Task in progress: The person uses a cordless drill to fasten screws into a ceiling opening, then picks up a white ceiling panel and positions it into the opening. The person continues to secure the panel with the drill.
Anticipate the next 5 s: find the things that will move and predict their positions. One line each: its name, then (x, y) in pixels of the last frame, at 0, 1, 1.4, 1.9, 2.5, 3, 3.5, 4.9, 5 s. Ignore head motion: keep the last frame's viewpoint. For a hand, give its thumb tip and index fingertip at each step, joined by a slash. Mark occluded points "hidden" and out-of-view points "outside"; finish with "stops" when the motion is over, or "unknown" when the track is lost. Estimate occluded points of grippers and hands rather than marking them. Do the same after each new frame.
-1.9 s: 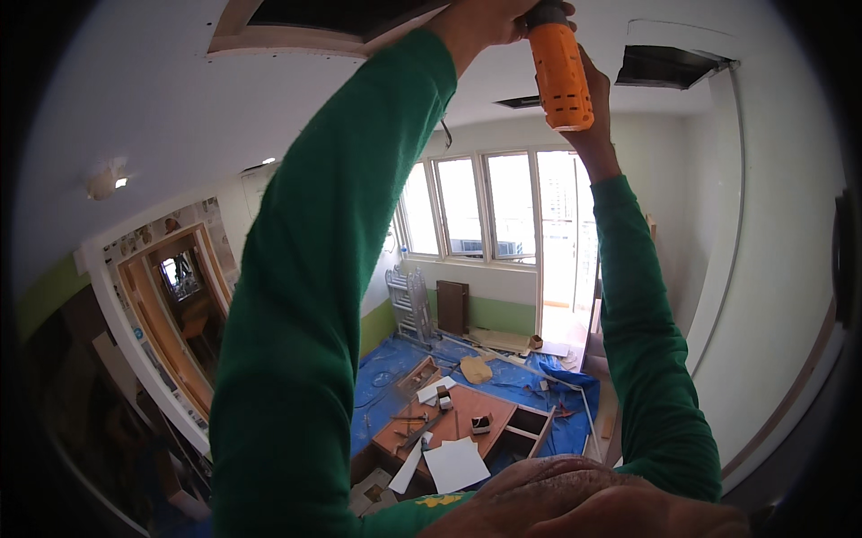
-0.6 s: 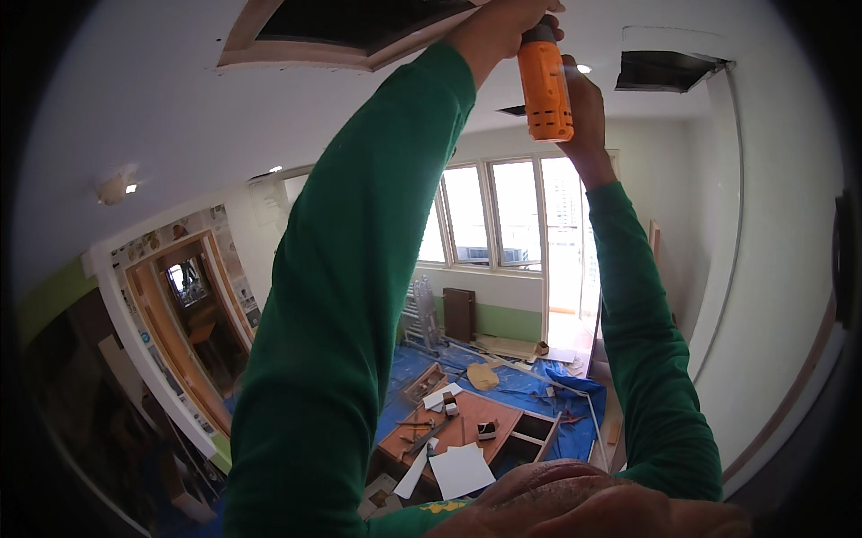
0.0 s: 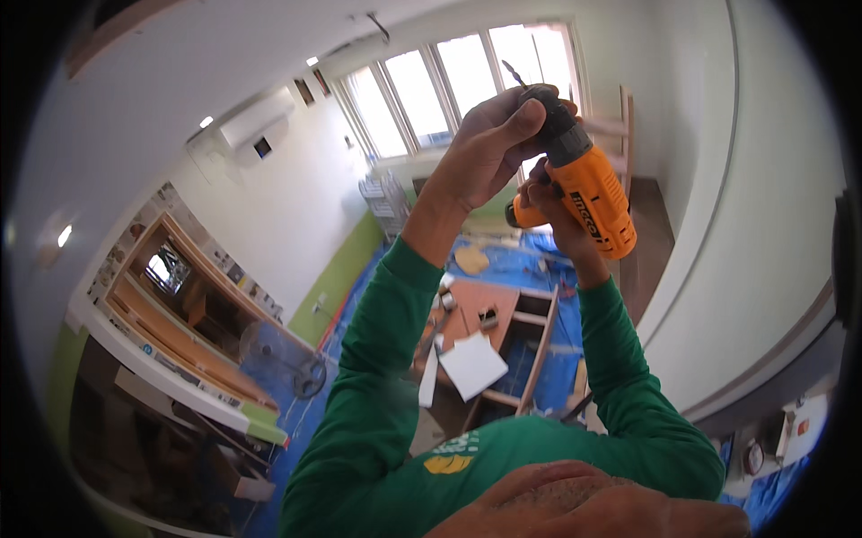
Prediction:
orange cordless drill: (587, 186) (557, 318) (563, 317) (564, 301) (555, 332) (559, 349) (549, 385) (531, 288) (531, 261)
left hand: (537, 93)/(559, 89) (577, 279)/(547, 266) (589, 295)/(558, 278) (548, 277)/(536, 274) (507, 288)/(517, 296) (526, 294)/(529, 309) (539, 318)/(535, 320) (547, 219)/(533, 218) (549, 187)/(534, 186)
right hand: (539, 181)/(543, 161) (590, 311)/(556, 313) (595, 318)/(562, 322) (568, 323)/(546, 324) (539, 348)/(536, 341) (538, 369)/(542, 358) (532, 390)/(540, 381) (549, 264)/(555, 261) (553, 238)/(557, 234)

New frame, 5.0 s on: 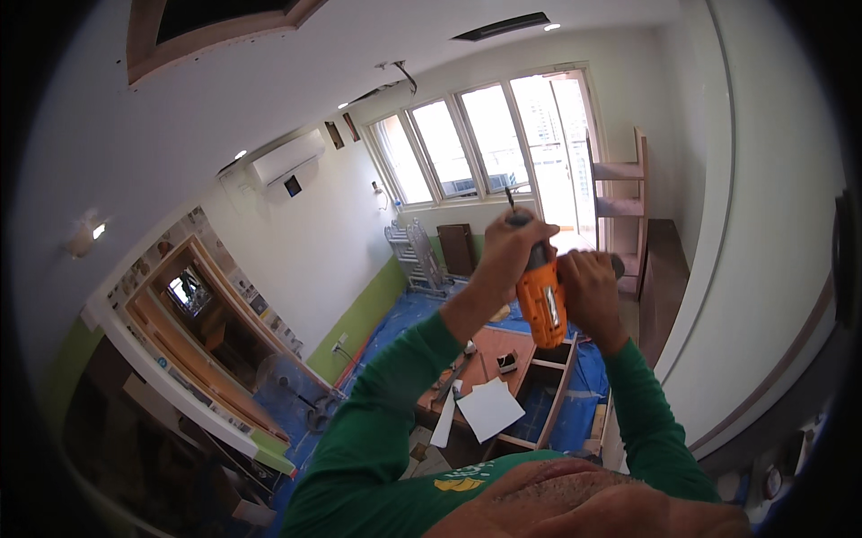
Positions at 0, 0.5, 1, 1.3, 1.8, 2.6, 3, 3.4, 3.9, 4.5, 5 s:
orange cordless drill: (540, 295) (531, 197) (508, 72) (485, 19) outside outside outside outside outside outside outside
left hand: (554, 227)/(541, 226) (547, 111)/(531, 111) outside outside outside outside outside outside outside outside outside
right hand: (560, 275)/(564, 270) (540, 177)/(551, 164) (506, 65)/(525, 48) (478, 17)/(497, 0) (468, 0)/outside (443, 10)/outside (459, 12)/outside (456, 7)/outside (449, 6)/outside (453, 9)/outside (463, 3)/outside

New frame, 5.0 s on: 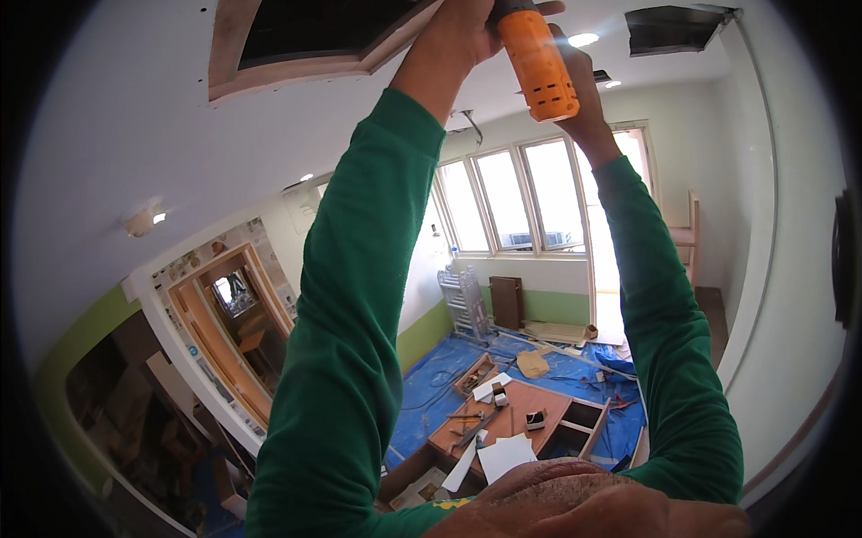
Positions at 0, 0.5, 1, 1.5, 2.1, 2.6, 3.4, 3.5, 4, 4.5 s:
orange cordless drill: (535, 59) (540, 58) (546, 59) (552, 59) (591, 157) (650, 217) (703, 446) (712, 450) (705, 457) (680, 451)
left hand: outside outside outside outside (590, 58)/(588, 68) outside outside outside outside outside
right hand: (519, 71)/(533, 42) (516, 81)/(528, 47) (527, 71)/(539, 38) (542, 60)/(553, 36) (578, 152)/(593, 138) (619, 211)/(628, 197) (678, 446)/(686, 439) (679, 443)/(690, 433) (667, 449)/(681, 435) (644, 455)/(655, 444)

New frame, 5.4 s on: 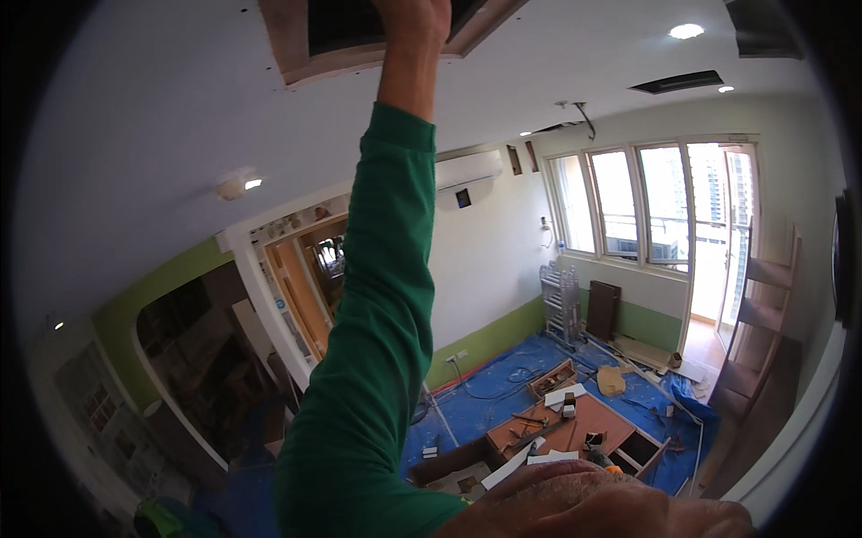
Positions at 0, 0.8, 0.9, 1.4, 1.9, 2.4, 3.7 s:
orange cordless drill: (613, 469) (592, 462) (592, 462) (578, 464) (595, 478) (610, 491) (605, 472)
right hand: (574, 470)/(582, 457) (548, 472)/(552, 461) (544, 472)/(548, 461) (537, 471)/(541, 462) (553, 481)/(557, 474) (570, 497)/(574, 491) (579, 500)/(582, 495)

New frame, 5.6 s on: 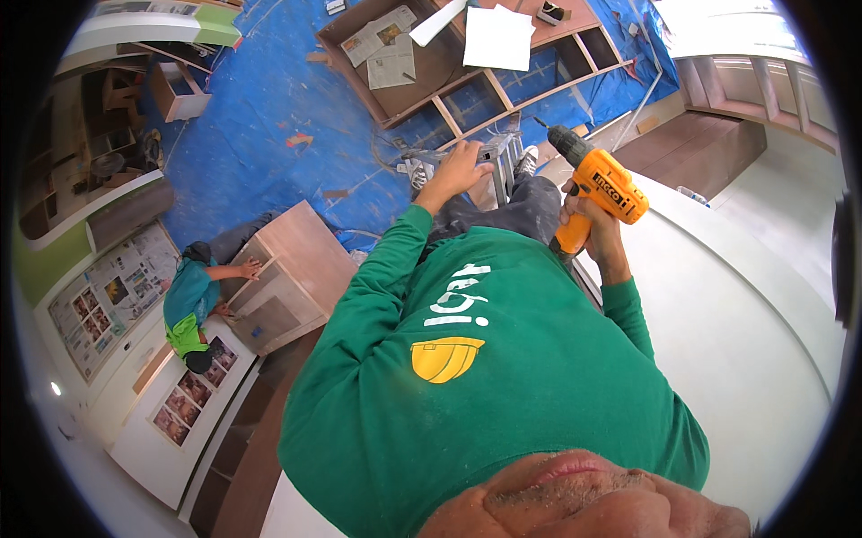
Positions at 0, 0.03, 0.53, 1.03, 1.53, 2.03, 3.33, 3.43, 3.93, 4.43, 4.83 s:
orange cordless drill: (601, 180) (601, 181) (562, 176) (534, 207) (534, 184) (537, 154) (475, 125) (477, 125) (493, 128) (486, 133) (482, 134)
left hand: (495, 165)/(482, 143) (499, 162)/(487, 142) (548, 103)/(545, 115) (533, 133)/(530, 138) (483, 134)/(467, 126) (472, 136)/(463, 148) (454, 142)/(458, 145) (460, 145)/(466, 148) (478, 145)/(485, 155) (472, 146)/(478, 156) (471, 149)/(478, 155)
right hand: (575, 203)/(571, 183) (575, 203)/(572, 183) (546, 191)/(551, 173) (542, 203)/(550, 190) (545, 189)/(552, 174) (541, 164)/(545, 150) (478, 138)/(486, 114) (477, 139)/(487, 115) stops

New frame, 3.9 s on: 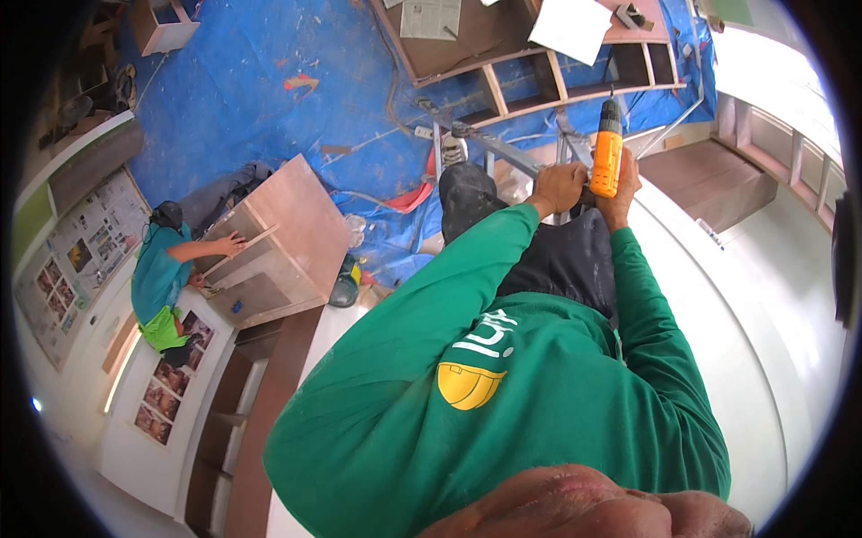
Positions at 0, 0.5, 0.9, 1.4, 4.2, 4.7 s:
orange cordless drill: (607, 156) (599, 160) (595, 160) (588, 168) (629, 199) (634, 212)
left hand: (583, 168)/(582, 176) (579, 168)/(576, 176) (574, 169)/(574, 174) (581, 176)/(574, 185) (264, 101)/(267, 103) (405, 23)/(406, 28)
right hand: (591, 164)/(611, 144) (590, 167)/(610, 144) (590, 170)/(610, 144) (585, 174)/(602, 149) (628, 179)/(647, 190) (631, 211)/(649, 208)

